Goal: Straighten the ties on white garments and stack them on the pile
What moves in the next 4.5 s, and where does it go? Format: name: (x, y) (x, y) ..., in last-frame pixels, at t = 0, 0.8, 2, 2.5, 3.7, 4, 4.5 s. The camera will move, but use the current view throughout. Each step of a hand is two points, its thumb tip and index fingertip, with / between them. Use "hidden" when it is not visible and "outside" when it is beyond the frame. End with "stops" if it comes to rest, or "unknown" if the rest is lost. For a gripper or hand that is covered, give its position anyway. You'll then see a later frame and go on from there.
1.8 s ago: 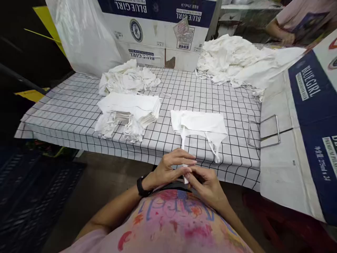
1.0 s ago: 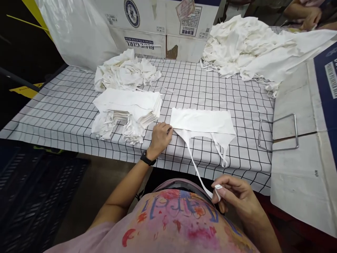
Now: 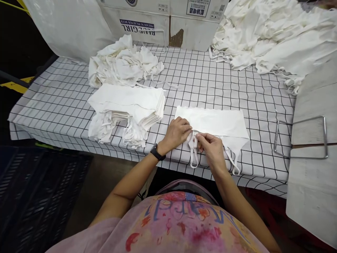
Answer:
left hand: (192, 129)/(191, 130) (193, 129)/(192, 132) (192, 129)/(191, 133) (193, 129)/(192, 133) (179, 128)/(186, 120) (172, 128)/(179, 120) (183, 141)/(191, 135)
right hand: (196, 134)/(195, 137) (196, 130)/(197, 136) (196, 131)/(196, 134) (197, 131)/(196, 134) (198, 142)/(194, 140) (193, 160)/(187, 155) (207, 144)/(200, 132)

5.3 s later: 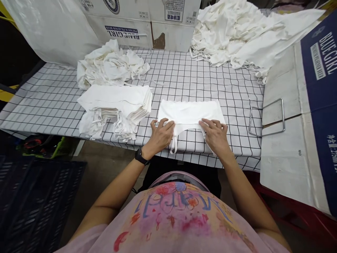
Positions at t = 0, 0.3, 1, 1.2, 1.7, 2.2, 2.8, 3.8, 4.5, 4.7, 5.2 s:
white camisole top with straps: (191, 115) (191, 113) (195, 114) (197, 114) (198, 114) (202, 112) (216, 66) hidden (65, 90) (80, 86) (90, 86)
left hand: (171, 131)/(178, 125) (167, 129)/(177, 125) (167, 111)/(165, 98) (169, 105)/(165, 95) (168, 107)/(166, 103) (173, 99)/(165, 97) (155, 41)/(140, 40) outside (79, 89)/(71, 88) (87, 89)/(81, 88) (95, 89)/(90, 87)
right hand: (210, 131)/(198, 123) (214, 134)/(200, 125) (218, 104)/(219, 105) stops

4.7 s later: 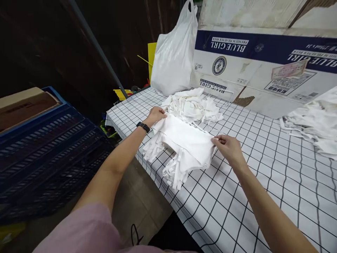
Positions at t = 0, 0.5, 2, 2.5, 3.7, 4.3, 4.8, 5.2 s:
white camisole top with straps: (185, 138) (186, 135) (185, 144) (187, 137) (185, 149) stops
white camisole top with straps: hidden hidden hidden hidden (218, 89) outside hidden hidden
left hand: (167, 118)/(165, 116) (171, 118)/(169, 116) (164, 144)/(165, 128) (174, 122)/(174, 121) (205, 94)/(204, 92) unknown
right hand: (212, 140)/(213, 143) (214, 139)/(214, 143) (193, 163)/(189, 149) (202, 147)/(199, 139) (240, 72)/(241, 72) unknown

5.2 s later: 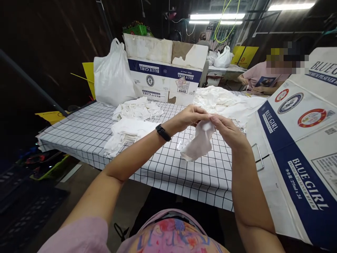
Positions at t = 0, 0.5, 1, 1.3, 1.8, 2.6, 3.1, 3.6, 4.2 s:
white camisole top with straps: (200, 140) (205, 140) (205, 139) (200, 142) (196, 147) (194, 142) (196, 146) (190, 153) (190, 153)
left hand: (219, 117)/(211, 123) (191, 129)/(188, 131) (177, 127)/(175, 128) (179, 128)/(175, 131) (182, 131)/(179, 134) (171, 129)/(170, 129) (168, 125)/(167, 126) (169, 139)/(170, 138) (185, 140)/(188, 133)
right hand: (211, 117)/(203, 119) (224, 121)/(227, 125) (230, 125)/(235, 130) (225, 129)/(228, 134) (213, 138)/(214, 143) (220, 140)/(223, 145) (220, 141)/(224, 148) (212, 150)/(213, 150) (186, 147)/(186, 131)

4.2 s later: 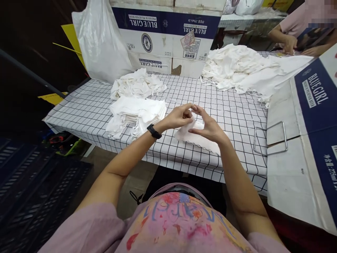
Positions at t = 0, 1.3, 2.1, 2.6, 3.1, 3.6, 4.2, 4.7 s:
white camisole top with straps: (197, 135) (216, 112) (196, 139) (195, 138) (195, 138) (200, 140) (217, 99) (239, 109)
left hand: (192, 120)/(196, 112) (208, 129)/(206, 120) (166, 144)/(170, 146) (164, 144)/(167, 145) (163, 140)/(167, 141) (161, 127)/(164, 125) (149, 83)/(148, 74) (121, 56)/(89, 31)
right hand: (192, 128)/(193, 109) (224, 88)/(225, 86) (225, 155)/(223, 153) (224, 155)/(222, 153) (226, 154)/(223, 152) (242, 137)/(242, 133) (292, 85)/(292, 84) outside

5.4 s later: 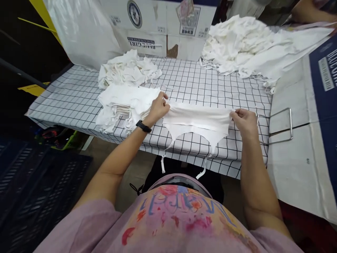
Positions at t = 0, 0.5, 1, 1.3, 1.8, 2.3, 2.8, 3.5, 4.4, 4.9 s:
white camisole top with straps: (197, 120) (199, 115) (198, 114) (199, 116) (198, 117) (197, 116) (197, 117) (197, 117) (198, 115) (198, 109)
left hand: (166, 109)/(168, 101) (190, 117)/(193, 112) (194, 115)/(194, 119) (193, 109)/(195, 112) (197, 111)/(196, 114) (198, 109)/(198, 113) (198, 110)/(198, 113) (199, 111)/(198, 115) (198, 109)/(197, 113) (206, 109)/(203, 113)
right hand: (231, 114)/(230, 115) (217, 113)/(216, 109) (204, 120)/(203, 119) (207, 112)/(206, 114) (206, 111)/(206, 110) (204, 110)/(203, 111) (203, 111)/(204, 113) (201, 113)/(199, 114) (202, 111)/(201, 108) (205, 110)/(206, 109)

